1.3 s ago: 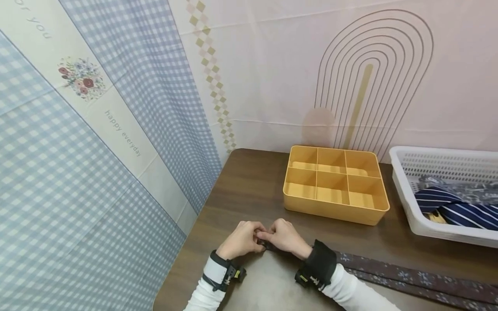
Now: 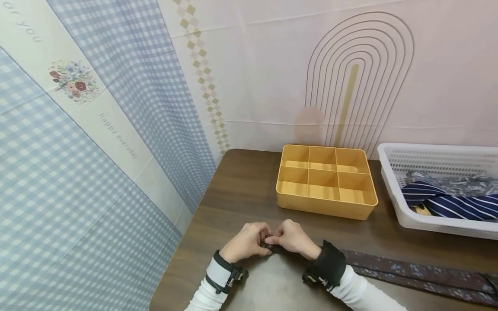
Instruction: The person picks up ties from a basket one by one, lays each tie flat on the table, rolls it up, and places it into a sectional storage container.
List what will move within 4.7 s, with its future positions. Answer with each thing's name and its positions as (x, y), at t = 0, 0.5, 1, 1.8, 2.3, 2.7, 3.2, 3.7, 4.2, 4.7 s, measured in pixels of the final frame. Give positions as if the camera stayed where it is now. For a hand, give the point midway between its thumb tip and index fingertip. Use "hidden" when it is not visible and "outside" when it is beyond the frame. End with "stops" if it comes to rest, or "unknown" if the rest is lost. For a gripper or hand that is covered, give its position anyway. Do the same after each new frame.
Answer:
dark brown floral tie: (373, 266) (378, 267) (388, 269) (397, 270) (403, 272) (405, 273) (406, 273) (413, 274) (417, 274) (421, 274)
left hand: (273, 244) (277, 246) (278, 250) (288, 247) (290, 252) (291, 251) (300, 252) (301, 252) (313, 256) (312, 256)
right hand: (273, 243) (281, 242) (285, 240) (290, 241) (293, 247) (299, 251) (307, 254) (308, 251) (318, 258) (321, 255)

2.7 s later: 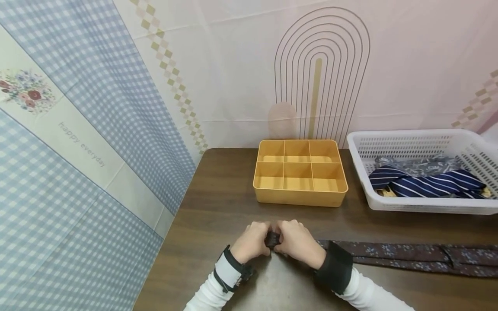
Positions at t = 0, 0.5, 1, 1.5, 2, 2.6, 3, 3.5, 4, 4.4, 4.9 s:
dark brown floral tie: (373, 254) (375, 254) (381, 254) (385, 253) (388, 253) (395, 255) stops
left hand: (271, 244) (280, 244) (280, 244) (291, 247) (291, 247) (300, 247) (301, 245) (295, 244) (306, 245) (299, 245) (298, 246)
right hand: (278, 243) (286, 246) (286, 243) (296, 248) (298, 246) (309, 248) (306, 246) (303, 240) (315, 247) (309, 244) (310, 247)

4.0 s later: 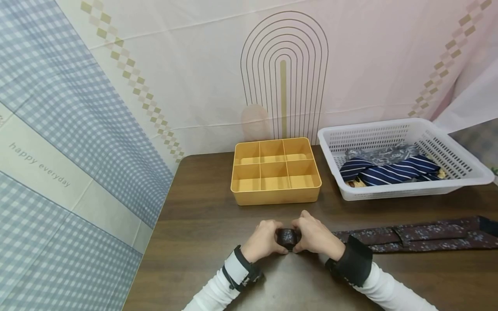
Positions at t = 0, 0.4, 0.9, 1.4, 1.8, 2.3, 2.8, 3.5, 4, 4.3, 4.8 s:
dark brown floral tie: (372, 239) (372, 240) (370, 240) (370, 240) (369, 239) (288, 240) (290, 240) (295, 241) stops
right hand: (295, 244) (290, 242) (290, 244) (294, 245) (288, 243) (296, 246) (295, 244) (302, 244) stops

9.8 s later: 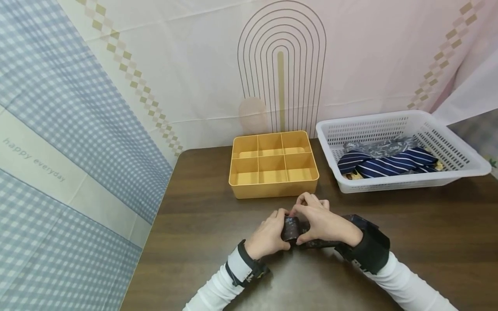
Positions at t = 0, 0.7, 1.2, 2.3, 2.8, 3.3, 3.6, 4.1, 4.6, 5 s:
dark brown floral tie: (293, 229) (299, 229) (294, 228) (302, 229) (294, 227) (300, 225) (302, 225) (298, 227) (301, 228) (305, 227)
left hand: (291, 230) (298, 230) (292, 231) (299, 231) (286, 231) (293, 227) (297, 225) (293, 230) (295, 226) (302, 227)
right hand: (296, 231) (310, 236) (298, 230) (311, 237) (295, 228) (306, 227) (310, 229) (297, 227) (303, 227) (313, 231)

